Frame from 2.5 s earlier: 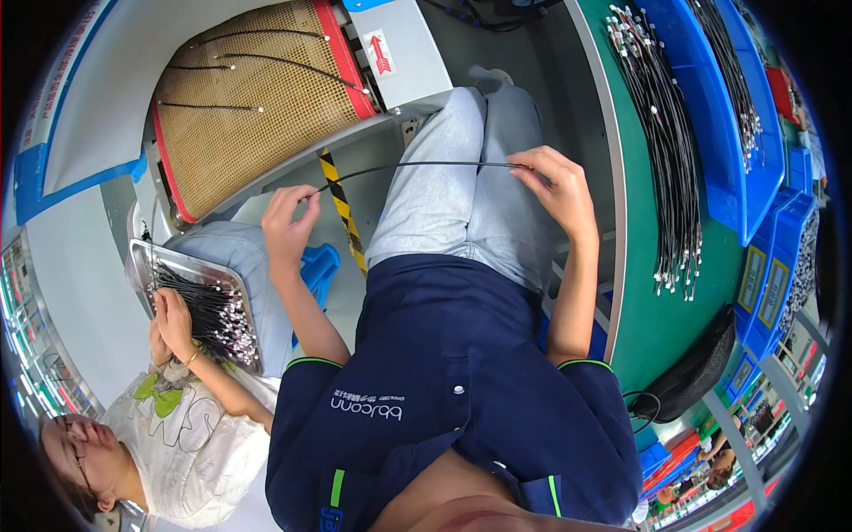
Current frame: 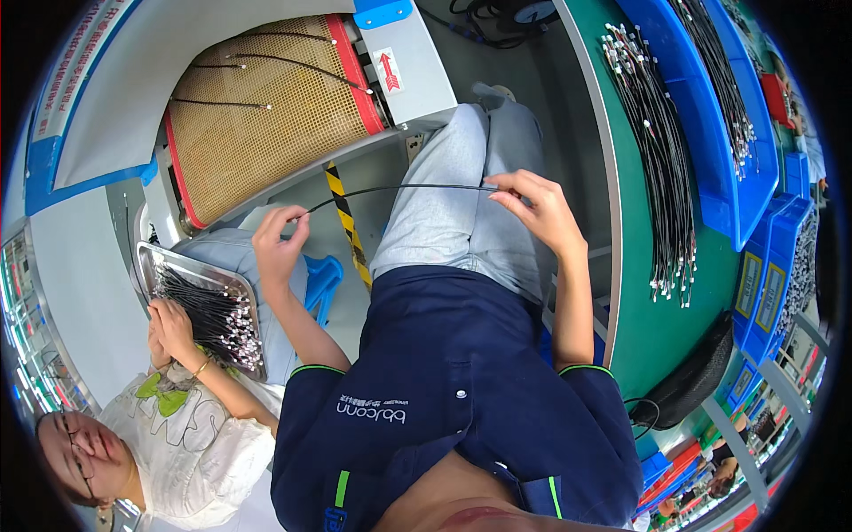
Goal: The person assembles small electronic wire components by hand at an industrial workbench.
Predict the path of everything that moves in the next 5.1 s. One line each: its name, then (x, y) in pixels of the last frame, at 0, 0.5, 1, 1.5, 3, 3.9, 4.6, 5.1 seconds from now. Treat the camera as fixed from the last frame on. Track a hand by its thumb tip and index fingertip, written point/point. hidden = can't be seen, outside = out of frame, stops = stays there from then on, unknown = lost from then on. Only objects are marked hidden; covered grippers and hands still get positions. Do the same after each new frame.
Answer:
black cable with metal ends: (397, 186) (394, 194) (392, 195) (395, 195) (309, 79) stops
black cable with metal ends: hidden hidden hidden hidden hidden hidden (483, 181) (491, 197)
left hand: (302, 217)/(299, 211) (302, 218)/(298, 212) (292, 221)/(289, 216) (294, 221)/(290, 215) (240, 78)/(234, 64) (404, 203)/(412, 195) (379, 191)/(378, 177) (413, 209)/(415, 202)
right hand: (493, 198)/(492, 183) (493, 199)/(492, 189) (494, 199)/(497, 196) (493, 198)/(497, 197) (423, 157)/(429, 123) (699, 201)/(702, 203) (513, 200)/(504, 185) (463, 203)/(462, 195)

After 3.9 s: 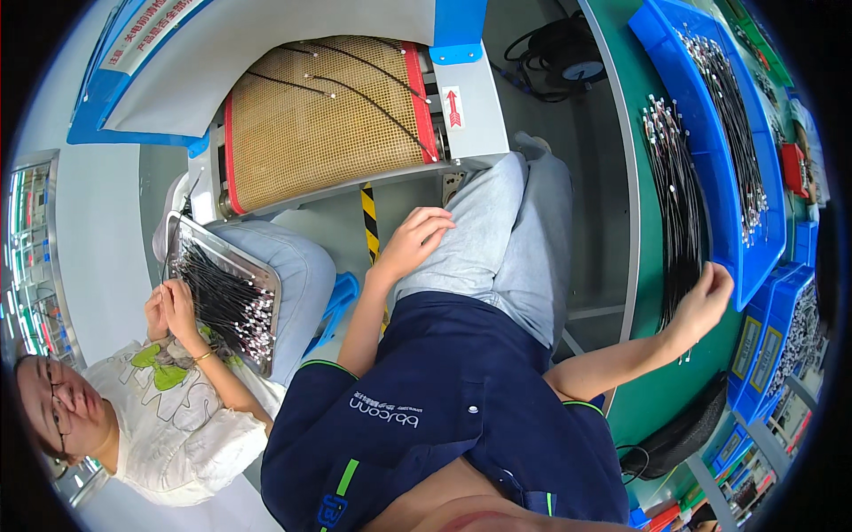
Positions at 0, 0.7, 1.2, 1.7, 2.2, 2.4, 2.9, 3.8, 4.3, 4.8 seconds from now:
black cable with metal ends: hidden (526, 222) (528, 239) (534, 244) (520, 243) (517, 237) (483, 211) (474, 214) (453, 204) (360, 123)
left hand: (443, 233)/(451, 227) (425, 217)/(426, 204) (454, 238)/(456, 232) (468, 246)/(470, 235) (464, 241)/(468, 233) (465, 238)/(467, 231) (391, 216)/(391, 209) (370, 219)/(369, 212) (352, 199)/(352, 193) (301, 115)/(299, 111)
right hand: (707, 263)/(710, 265) (545, 244)/(540, 229) (500, 240)/(500, 233) (490, 247)/(489, 239) (492, 241)/(492, 235) (499, 238)/(500, 233) (553, 234)/(556, 225) (553, 234)/(557, 230) (534, 233)/(538, 230) (421, 178)/(424, 164)

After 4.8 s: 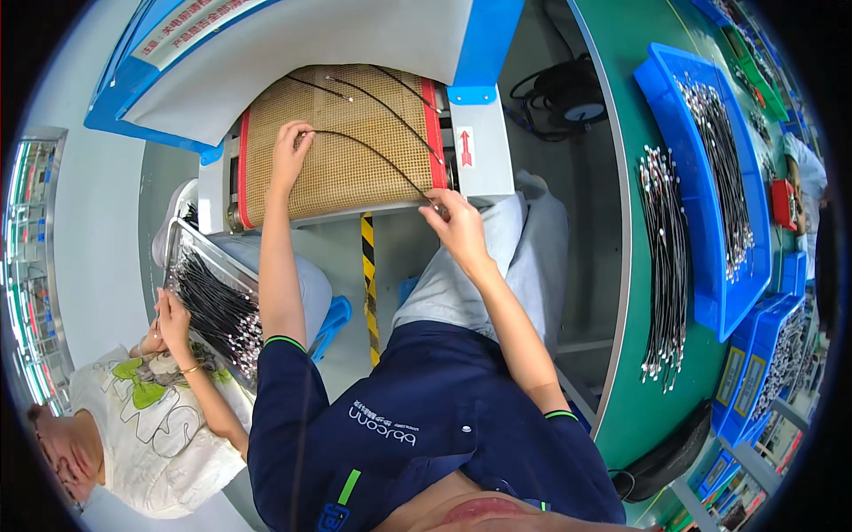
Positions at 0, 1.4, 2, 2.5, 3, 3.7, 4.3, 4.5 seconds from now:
black cable with metal ends: (373, 150) (396, 130) stops
black cable with metal ends: hidden hidden (524, 262) (517, 279) (518, 282) (518, 297) (521, 290) (521, 290)
left hand: (313, 135)/(310, 130) (420, 254)/(426, 245) (430, 253)/(426, 225) (460, 280)/(463, 275) (466, 287)/(467, 279) (472, 295)/(475, 289) (468, 284)/(474, 278) (471, 284)/(473, 278)
right hand: (428, 212)/(432, 198) (673, 299)/(676, 302) (574, 294)/(571, 278) (528, 289)/(527, 279) (514, 288)/(513, 281) (493, 290)/(491, 285) (499, 288)/(499, 283) (499, 286)/(499, 281)

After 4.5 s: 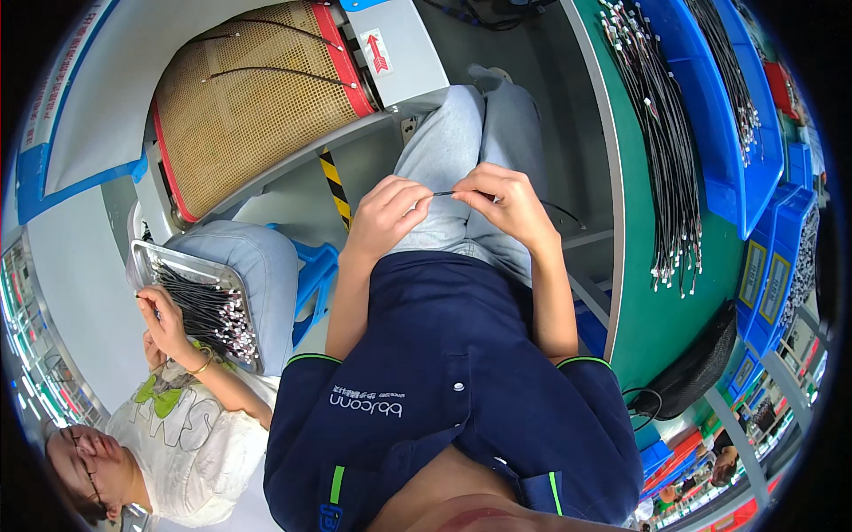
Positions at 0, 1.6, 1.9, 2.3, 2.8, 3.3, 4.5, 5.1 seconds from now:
black cable with metal ends: (487, 196) (414, 171) (412, 171) (388, 162) (290, 97) (277, 79) stops
black cable with metal ends: hidden hidden hidden hidden hidden hidden (585, 125) (477, 186)
left hand: (427, 201)/(425, 194) (313, 192)/(309, 187) (310, 193)/(307, 188) (290, 176)/(285, 170) (225, 106)/(221, 101) (216, 111)/(209, 100) (385, 171)/(366, 146) (425, 198)/(424, 186)
right hand: (459, 196)/(458, 190) (515, 176)/(519, 172) (512, 176)/(516, 172) (486, 174)/(490, 168) (368, 146)/(371, 121) (679, 171)/(692, 161) (613, 170)/(615, 149) (456, 193)/(452, 185)

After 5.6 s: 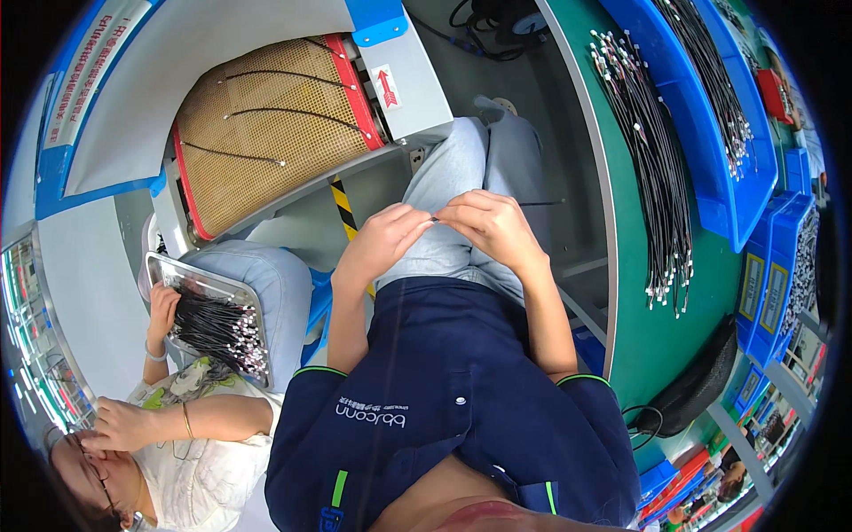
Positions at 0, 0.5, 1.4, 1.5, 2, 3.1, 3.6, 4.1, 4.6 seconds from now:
black cable with metal ends: (482, 210) (479, 219) (451, 195) (440, 184) (431, 184) (426, 193) (335, 145) (297, 106) (297, 106)
left hand: (428, 229)/(426, 219) (430, 226)/(428, 212) (384, 216)/(382, 211) (355, 213)/(354, 208) (334, 215)/(331, 208) (327, 218)/(325, 212) (254, 149)/(252, 144) (245, 125)/(238, 110) (367, 197)/(369, 181)
right hand: (448, 223)/(444, 214) (446, 220)/(446, 213) (495, 202)/(492, 191) (517, 195)/(516, 185) (524, 192)/(527, 186) (516, 204)/(521, 201) (415, 182)/(421, 173) (522, 150)/(527, 127) (671, 192)/(677, 196)

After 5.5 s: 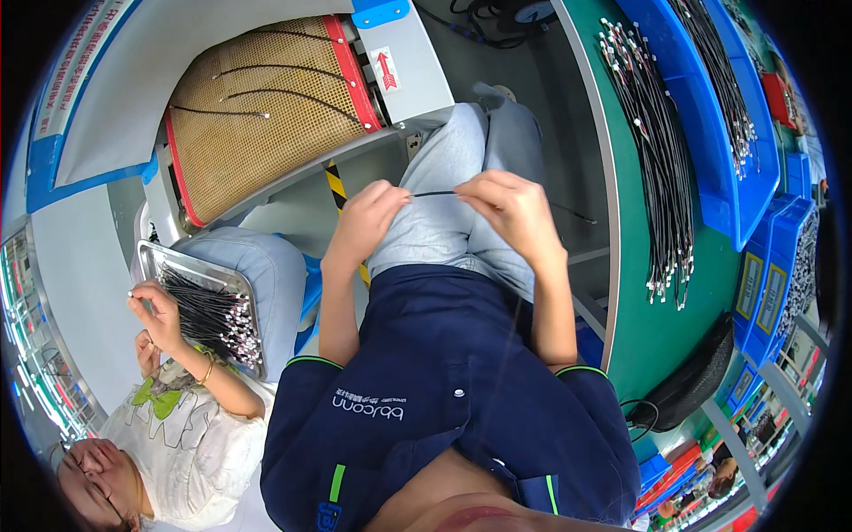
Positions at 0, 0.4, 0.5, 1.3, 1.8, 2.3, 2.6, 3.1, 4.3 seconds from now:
black cable with metal ends: (486, 194) (488, 197) (490, 197) (481, 210) (481, 203) (449, 176) (438, 174) (433, 176) (411, 193)
left hand: (403, 202)/(402, 194) (419, 206)/(426, 198) (422, 206)/(427, 197) (429, 207)/(430, 197) (422, 208)/(424, 200) (347, 197)/(346, 192) (336, 200)/(335, 194) (329, 205)/(327, 199) (307, 210)/(305, 207)
right hand: (467, 201)/(467, 191) (458, 204)/(454, 194) (455, 205)/(450, 196) (447, 207)/(447, 200) (456, 206)/(457, 200) (528, 193)/(529, 182) (531, 183)/(532, 173) (530, 183)/(531, 174) (507, 207)/(513, 202)

